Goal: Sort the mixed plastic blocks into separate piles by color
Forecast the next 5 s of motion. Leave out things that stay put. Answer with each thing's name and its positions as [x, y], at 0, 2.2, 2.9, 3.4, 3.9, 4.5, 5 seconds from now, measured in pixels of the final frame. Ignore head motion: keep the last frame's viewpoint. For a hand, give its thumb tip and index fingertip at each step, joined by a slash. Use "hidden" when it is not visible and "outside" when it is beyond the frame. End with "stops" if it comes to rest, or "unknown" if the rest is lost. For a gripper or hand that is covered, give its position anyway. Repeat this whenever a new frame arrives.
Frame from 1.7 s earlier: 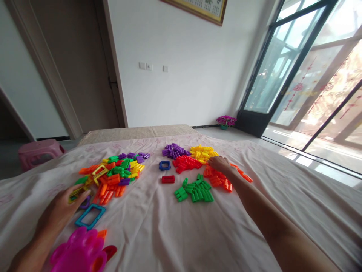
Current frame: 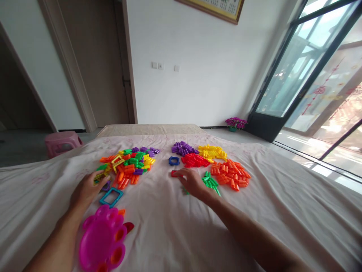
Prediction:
purple block: hidden [138, 172] [138, 172] [154, 158] [179, 146] hidden hidden
yellow block: hidden hidden hidden hidden hidden [147, 165] [160, 157]
right hand: [180, 177]/[173, 176] [227, 160]/[229, 155] [142, 179]/[138, 172] [156, 162]/[154, 159] [174, 150]/[173, 144] [148, 169]/[145, 164] [161, 157]/[161, 158]

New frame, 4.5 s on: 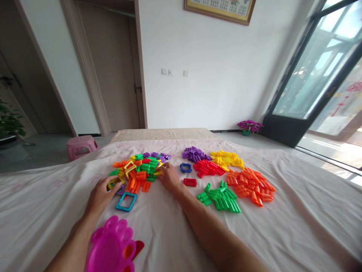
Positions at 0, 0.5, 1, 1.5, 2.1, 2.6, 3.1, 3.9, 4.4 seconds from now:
yellow block: [158, 172] [172, 164] [182, 158] [223, 155] hidden hidden hidden hidden hidden
yellow two-peg block: hidden [177, 169] [177, 169] [177, 169] [177, 169] [177, 169] [177, 169] [222, 151] hidden
right hand: [159, 176]/[156, 171] [173, 164]/[173, 165] [184, 160]/[183, 158] [225, 158]/[223, 154] [231, 167]/[226, 164] [231, 169]/[226, 168] [178, 169]/[176, 167] [217, 152]/[218, 148] unknown

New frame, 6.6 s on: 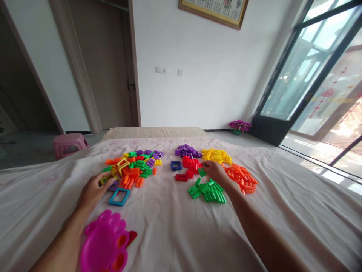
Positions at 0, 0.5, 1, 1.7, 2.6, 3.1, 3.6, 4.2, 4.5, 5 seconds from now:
pink paw-shaped plate: [105, 242] [105, 242] [137, 215] [140, 209] stops
orange block: hidden hidden hidden hidden [173, 156] [228, 163] hidden hidden hidden hidden
pile of orange blocks: [240, 178] [240, 178] [240, 178] [240, 178] [240, 178] [240, 178] [243, 174] [251, 176] [253, 177] [255, 178]
left hand: [114, 178]/[111, 173] [100, 228]/[115, 195] [139, 231]/[141, 197] [136, 175]/[136, 170] unknown
right hand: [204, 167]/[200, 164] [159, 211]/[153, 203] unknown

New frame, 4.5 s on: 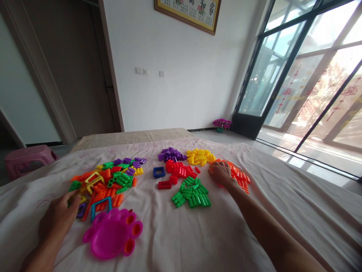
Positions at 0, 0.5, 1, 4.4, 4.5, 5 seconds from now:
right hand: [210, 169]/[211, 168] [209, 167]/[208, 167] [143, 187]/[138, 183] [168, 157]/[166, 158] [164, 161]/[161, 160] [161, 167]/[154, 166]

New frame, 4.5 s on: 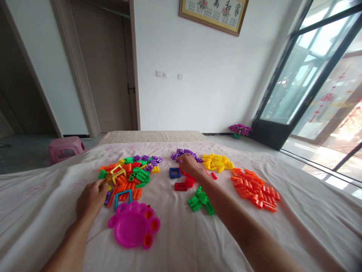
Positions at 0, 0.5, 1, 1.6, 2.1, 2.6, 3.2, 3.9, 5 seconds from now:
green multi-peg block: hidden [143, 174] [142, 173] [190, 175] [208, 190] hidden hidden hidden hidden
pile of green blocks: [201, 201] [201, 201] [201, 201] [201, 201] [201, 201] [201, 201] [214, 204] [206, 201] [214, 198]
right hand: [180, 162]/[177, 162] [177, 169]/[171, 167] [139, 180]/[142, 173] [191, 172]/[187, 173] [208, 183]/[209, 189] [203, 181]/[205, 177] [206, 213]/[203, 187] [202, 203]/[195, 189] [138, 198]/[141, 191]

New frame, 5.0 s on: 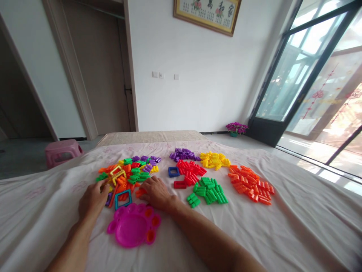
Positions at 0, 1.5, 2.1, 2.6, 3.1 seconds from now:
orange multi-peg block: [140, 193] [235, 167] hidden hidden hidden
small green peg block: hidden [148, 186] [148, 187] [177, 183] [205, 179]
right hand: [138, 197]/[140, 190] [234, 166]/[236, 161] [152, 190]/[147, 188] [176, 179]/[173, 176] [207, 175]/[205, 179]

